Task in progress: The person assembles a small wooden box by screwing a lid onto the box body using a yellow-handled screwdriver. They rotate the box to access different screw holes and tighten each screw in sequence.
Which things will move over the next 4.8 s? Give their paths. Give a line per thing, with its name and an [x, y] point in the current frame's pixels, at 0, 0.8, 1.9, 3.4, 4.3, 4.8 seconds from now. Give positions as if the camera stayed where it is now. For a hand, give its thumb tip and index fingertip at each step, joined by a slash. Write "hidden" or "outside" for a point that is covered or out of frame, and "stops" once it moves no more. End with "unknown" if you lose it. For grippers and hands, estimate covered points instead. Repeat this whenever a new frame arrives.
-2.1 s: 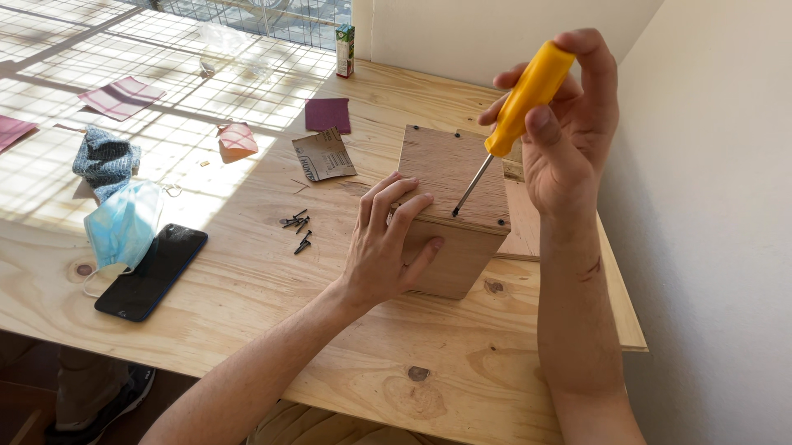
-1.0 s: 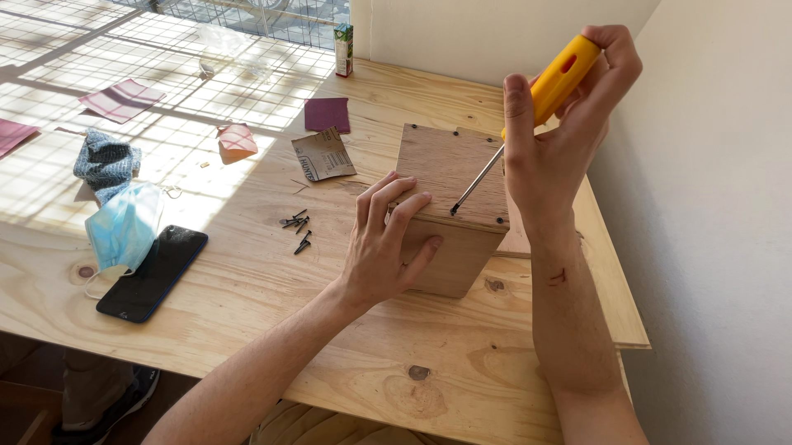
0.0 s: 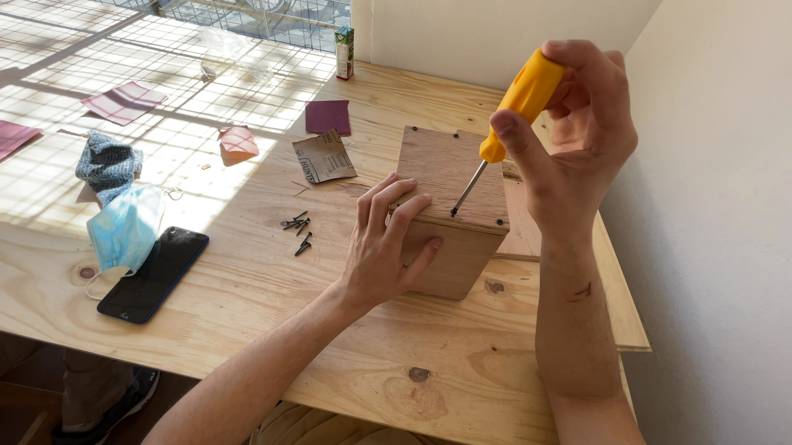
yellow-handled screwdriver: [510, 126] [514, 112] [516, 122] [507, 121] [519, 115] [526, 127]
left hand: [438, 238]/[428, 199] [439, 238]/[427, 199] [438, 238]/[426, 199] [437, 239]/[428, 204] [461, 213]/[458, 210] [465, 226]/[465, 191]
right hand: [492, 110]/[547, 53] [503, 88]/[553, 31] [535, 103]/[565, 47] [520, 109]/[553, 36] [535, 105]/[572, 41] [523, 126]/[574, 61]

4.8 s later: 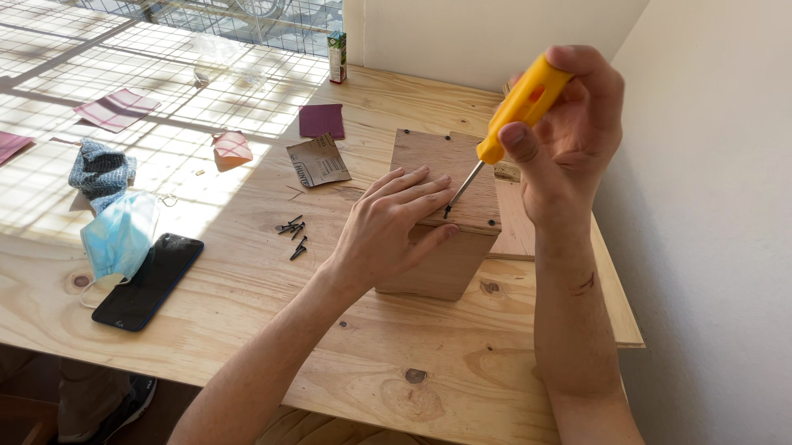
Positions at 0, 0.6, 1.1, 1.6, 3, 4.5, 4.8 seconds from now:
yellow-handled screwdriver: [510, 126] [513, 122] [513, 113] [516, 117] [504, 112] [556, 110] [524, 113]
left hand: [456, 226]/[455, 191] [453, 224]/[454, 191] [452, 221]/[451, 192] [453, 223]/[452, 193] [450, 223]/[450, 195] [460, 212]/[448, 212] [458, 213]/[449, 210]
right hand: [506, 126]/[554, 61] [512, 118]/[564, 52] [546, 103]/[564, 38] [530, 101]/[573, 38] [527, 106]/[562, 21] [597, 80]/[656, 22] [538, 84]/[584, 26]

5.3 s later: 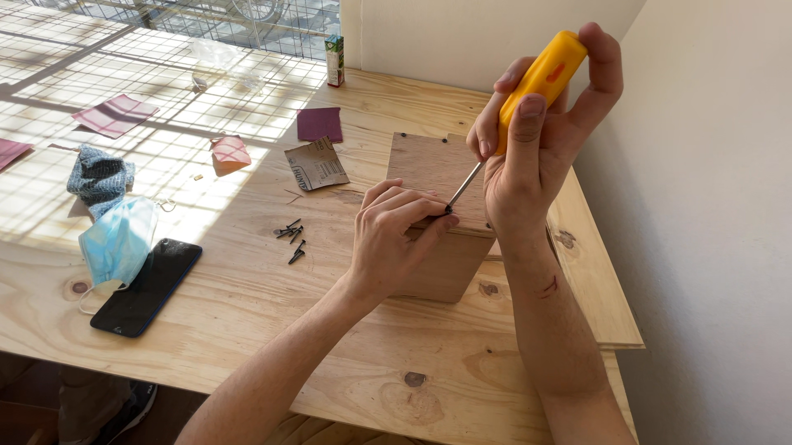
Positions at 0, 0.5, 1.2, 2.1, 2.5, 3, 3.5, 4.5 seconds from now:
yellow-handled screwdriver: [519, 114] [523, 115] [499, 123] [512, 107] [556, 95] [602, 105] [584, 112] [550, 132]
small black screw: [447, 211] [448, 211] [448, 211] [444, 213] [446, 209] [337, 171] [325, 200] [300, 258]
left hand: [455, 214]/[444, 215] [454, 212]/[448, 210] [451, 215]/[446, 211] [451, 220]/[446, 203] [445, 214]/[445, 214] [343, 178]/[333, 187] [303, 253]/[295, 247] [397, 233]/[371, 172]
right hand: [535, 90]/[581, 34] [542, 97]/[589, 40] [532, 105]/[548, 34] [533, 97]/[565, 20] [558, 85]/[611, 24] [641, 70]/[686, 23] [620, 65]/[624, 30] [593, 70]/[570, 53]

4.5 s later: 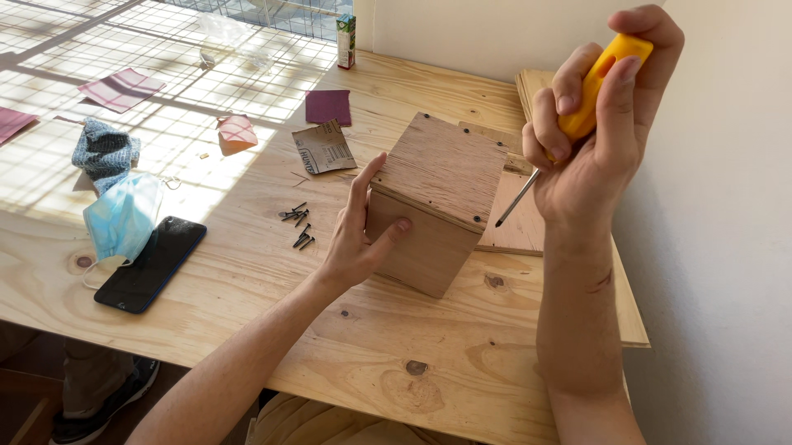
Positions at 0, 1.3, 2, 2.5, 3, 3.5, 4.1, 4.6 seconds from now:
yellow-handled screwdriver: [578, 121] [529, 138] [536, 143] [526, 144] [542, 133] [560, 138] [559, 148] [533, 140]
right hand: [632, 55]/[606, 36] [591, 76]/[550, 77] [579, 91]/[558, 114] [529, 91]/[539, 90] [586, 58]/[576, 66] [642, 55]/[611, 76] [639, 71]/[612, 100] [594, 68]/[563, 80]

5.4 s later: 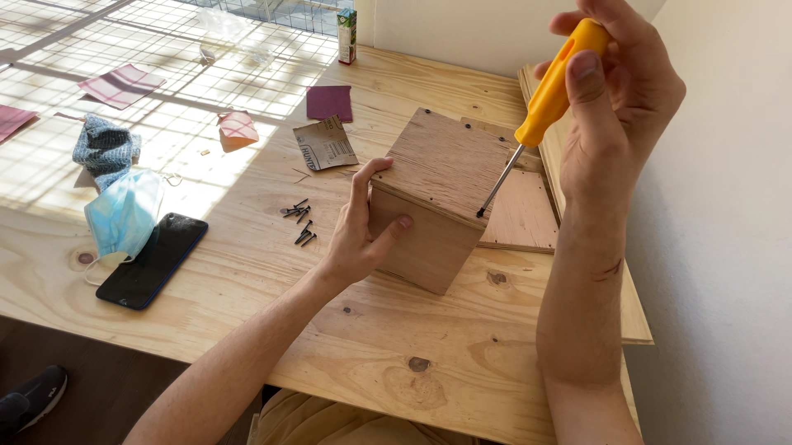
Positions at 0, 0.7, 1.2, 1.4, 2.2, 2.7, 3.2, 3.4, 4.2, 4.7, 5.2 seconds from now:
yellow-handled screwdriver: [546, 109] [547, 117] [557, 123] [551, 113] [548, 118] [553, 116] [555, 115] [554, 115] [556, 110] [558, 113] [549, 120]
right hand: [576, 52]/[585, 6] [564, 73]/[590, 37] [590, 73]/[614, 49] [585, 65]/[594, 31] [583, 78]/[598, 43] [552, 96]/[626, 46] [559, 96]/[630, 47] [599, 77]/[621, 44] [596, 72]/[613, 37] [552, 85]/[621, 43] [569, 99]/[605, 44]

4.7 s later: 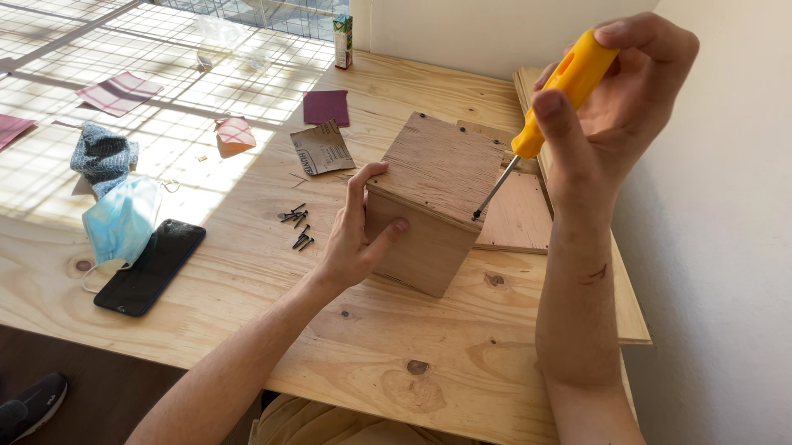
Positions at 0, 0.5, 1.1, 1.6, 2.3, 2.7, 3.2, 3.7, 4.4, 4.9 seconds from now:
yellow-handled screwdriver: [548, 114] [540, 121] [542, 114] [547, 120] [546, 120] [546, 110] [553, 138] [552, 114] [616, 86] [592, 87]
left hand: [403, 222]/[383, 169] [403, 222]/[384, 169] [403, 221]/[383, 169] [403, 221]/[384, 169] [403, 222]/[383, 170] [405, 222]/[385, 170] [404, 221]/[384, 168] [401, 219]/[388, 164] [480, 211]/[468, 216] [478, 204]/[464, 217]
right hand: [541, 87]/[609, 44] [559, 100]/[593, 46] [528, 112]/[588, 38] [570, 97]/[611, 53] [521, 95]/[588, 48] [533, 89]/[588, 33] [599, 124]/[596, 71] [552, 100]/[597, 36] [640, 68]/outside [594, 66]/outside

